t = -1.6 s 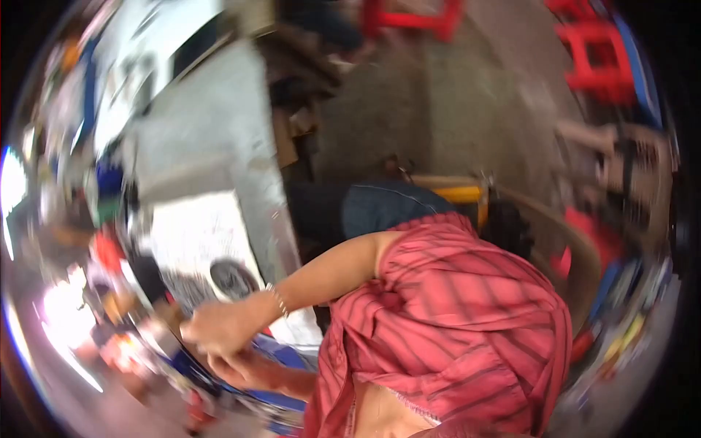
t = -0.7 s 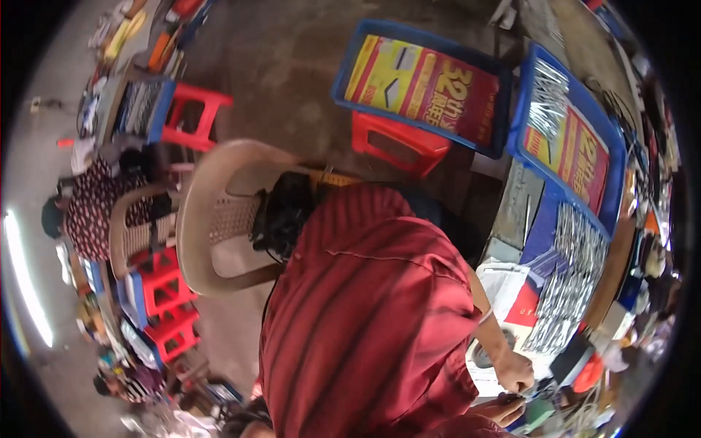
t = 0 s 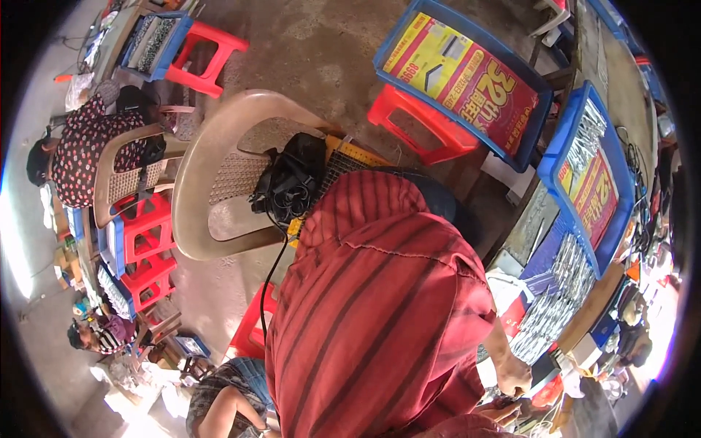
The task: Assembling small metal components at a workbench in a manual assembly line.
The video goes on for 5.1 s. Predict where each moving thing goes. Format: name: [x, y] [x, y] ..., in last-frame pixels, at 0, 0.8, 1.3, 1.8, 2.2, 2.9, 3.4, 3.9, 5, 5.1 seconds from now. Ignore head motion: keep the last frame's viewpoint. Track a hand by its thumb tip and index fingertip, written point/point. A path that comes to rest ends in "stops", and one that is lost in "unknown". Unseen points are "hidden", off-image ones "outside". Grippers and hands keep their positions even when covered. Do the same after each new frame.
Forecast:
slim silver metal rod: hidden [489, 372] [462, 349] [457, 342] [458, 342] [517, 355] hidden hidden hidden hidden
left hand: [509, 396]/[508, 395] [492, 364]/[494, 367] [467, 351]/[462, 353] [465, 342]/[458, 347] [466, 340]/[458, 346] [512, 353]/[513, 354] [504, 354]/[506, 359] [478, 261]/[482, 269] [496, 289]/[498, 304] [495, 287]/[497, 303]
right hand: [570, 353]/[568, 348] [487, 380]/[488, 377] [465, 368]/[463, 363] [464, 358]/[458, 354] [464, 359]/[459, 354] [431, 352]/[431, 357] stops

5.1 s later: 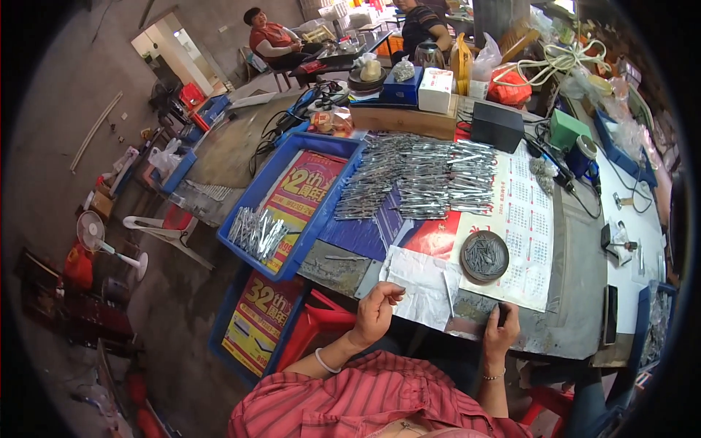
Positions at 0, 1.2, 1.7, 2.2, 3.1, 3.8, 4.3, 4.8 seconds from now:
slim silver metal rod: [346, 258] [346, 258] [346, 258] hidden hidden [376, 261] [389, 290] [409, 292]
left hand: [387, 296]/[400, 290] [392, 259]/[396, 253] [370, 251]/[372, 242] [351, 265]/[355, 258] [354, 268]/[361, 256] [377, 265]/[383, 251] [396, 298]/[401, 283] [407, 299]/[413, 285]

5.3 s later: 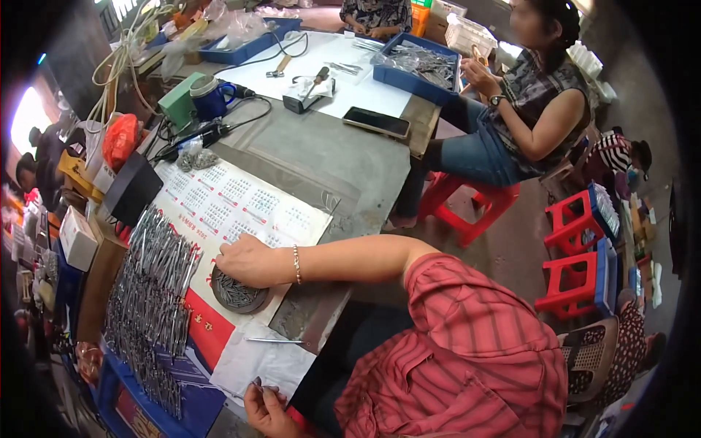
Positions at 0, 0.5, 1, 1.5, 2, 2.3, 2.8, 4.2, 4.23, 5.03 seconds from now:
slim silver metal rod: [259, 387] [257, 384] [261, 382] [269, 383] [277, 381] [282, 383] [287, 380] [286, 388] [284, 390] [219, 402]
slim silver metal rod: [242, 408] [242, 408] [242, 408] [242, 408] [242, 408] [242, 408] [242, 408] [242, 408] [242, 408] [228, 411]
left hand: [267, 391]/[258, 381] [265, 388]/[257, 378] [269, 386]/[260, 376] [277, 384]/[268, 372] [281, 380]/[273, 371] [286, 383]/[275, 374] [290, 382]/[280, 374] [288, 386]/[290, 383] [287, 386]/[287, 383] [228, 396]/[232, 404]
right hand: [237, 271]/[233, 265] [239, 270]/[235, 263] [241, 260]/[234, 255] [244, 289]/[233, 288] [272, 359]/[268, 360] [280, 360]/[269, 362] [283, 363]/[272, 356] [303, 377]/[293, 373] [303, 376]/[294, 372] [294, 367]/[294, 364]

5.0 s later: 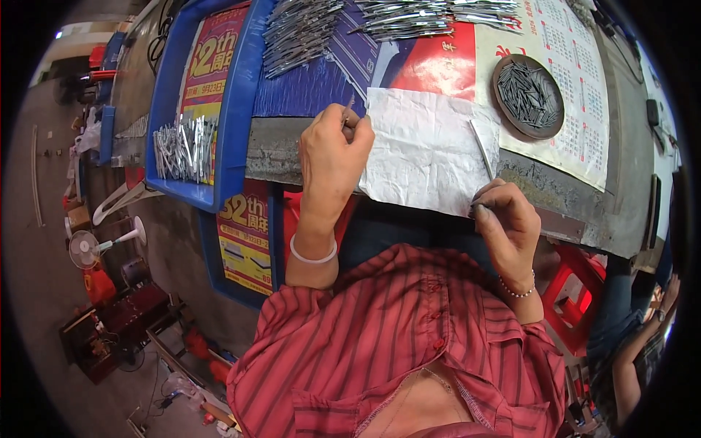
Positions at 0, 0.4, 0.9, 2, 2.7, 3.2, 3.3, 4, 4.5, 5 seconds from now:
slim silver metal rod: [349, 115] [372, 145] stops
slim silver metal rod: [353, 134] [343, 126] [436, 217] [458, 221] [466, 218] [470, 211] [475, 206] outside hidden hidden
left hand: [366, 123]/[352, 131] [357, 119]/[347, 127] [439, 224]/[437, 214] [456, 232]/[452, 219] [456, 230]/[456, 218] [460, 225]/[458, 214] [461, 221]/[462, 209] outside [451, 95]/[451, 76] [181, 147]/[181, 141]
right hand: [477, 211]/[481, 209] [473, 218]/[478, 215] [472, 207]/[470, 205] [482, 214]/[480, 210] [485, 207]/[482, 209] [485, 203]/[482, 207] [490, 199]/[486, 203] [534, 182]/[536, 180] [549, 175]/[546, 179] [557, 178]/[555, 176]

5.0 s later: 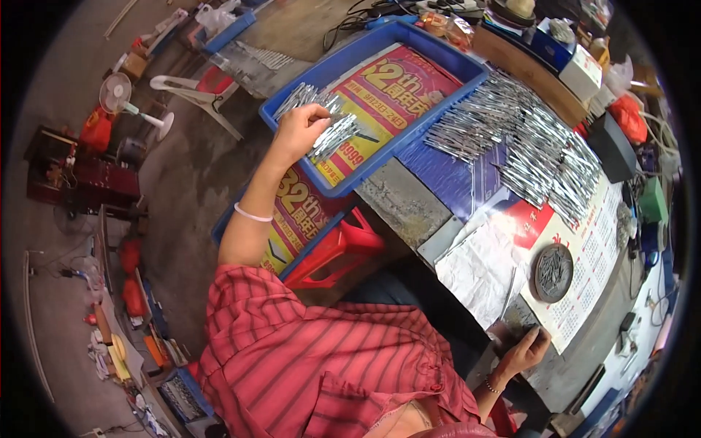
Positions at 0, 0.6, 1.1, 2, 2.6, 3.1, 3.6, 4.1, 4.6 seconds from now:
slim silver metal rod: hidden hidden [314, 119] [464, 273] [472, 308] [475, 311] [474, 311] [476, 307] [478, 307]
left hand: [328, 119]/[328, 114] [323, 127]/[316, 121] [315, 127]/[311, 126] [449, 289]/[472, 263] [460, 317]/[476, 305] [464, 320]/[479, 309] [464, 318]/[476, 308] [465, 316]/[478, 307] [473, 313]/[484, 308]
right hand: [539, 329]/[538, 328] [537, 331]/[536, 331] [532, 330]/[533, 330] [561, 295]/[568, 288] [562, 276]/[567, 275] [564, 279]/[567, 277] [571, 263]/[573, 257] [569, 272]/[573, 266] [516, 316]/[517, 309]

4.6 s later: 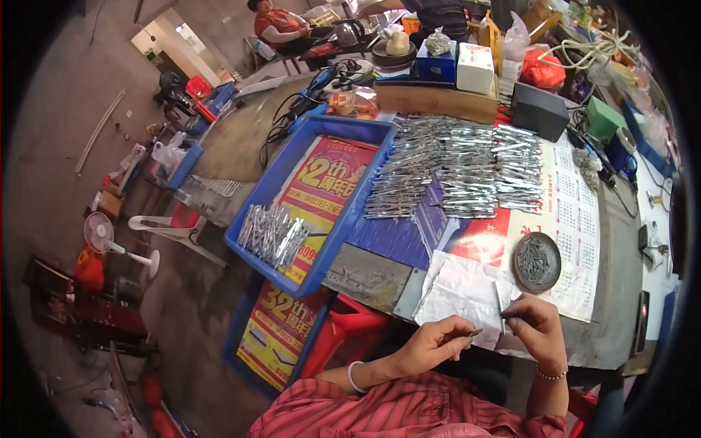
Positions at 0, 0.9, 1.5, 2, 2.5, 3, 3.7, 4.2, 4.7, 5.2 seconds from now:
slim silver metal rod: [469, 335] [478, 342] [475, 348] [479, 342] [480, 343] [487, 334] [515, 330] [507, 336] [507, 332] [518, 303]
left hand: [465, 342]/[475, 333] [467, 348]/[474, 339] [464, 351]/[469, 343] [463, 347]/[471, 338] [464, 349]/[473, 338] [470, 340]/[481, 328] [497, 333]/[509, 325] [488, 338]/[502, 331] [488, 337]/[501, 328] [510, 298]/[520, 292]
right hand: [510, 323]/[507, 316] [500, 341]/[506, 326] [493, 347]/[499, 334] [495, 340]/[495, 341] [490, 341]/[492, 345] [498, 332]/[496, 332] [527, 331]/[523, 329] [518, 334]/[515, 339] [517, 330]/[514, 337] [534, 323]/[533, 320]

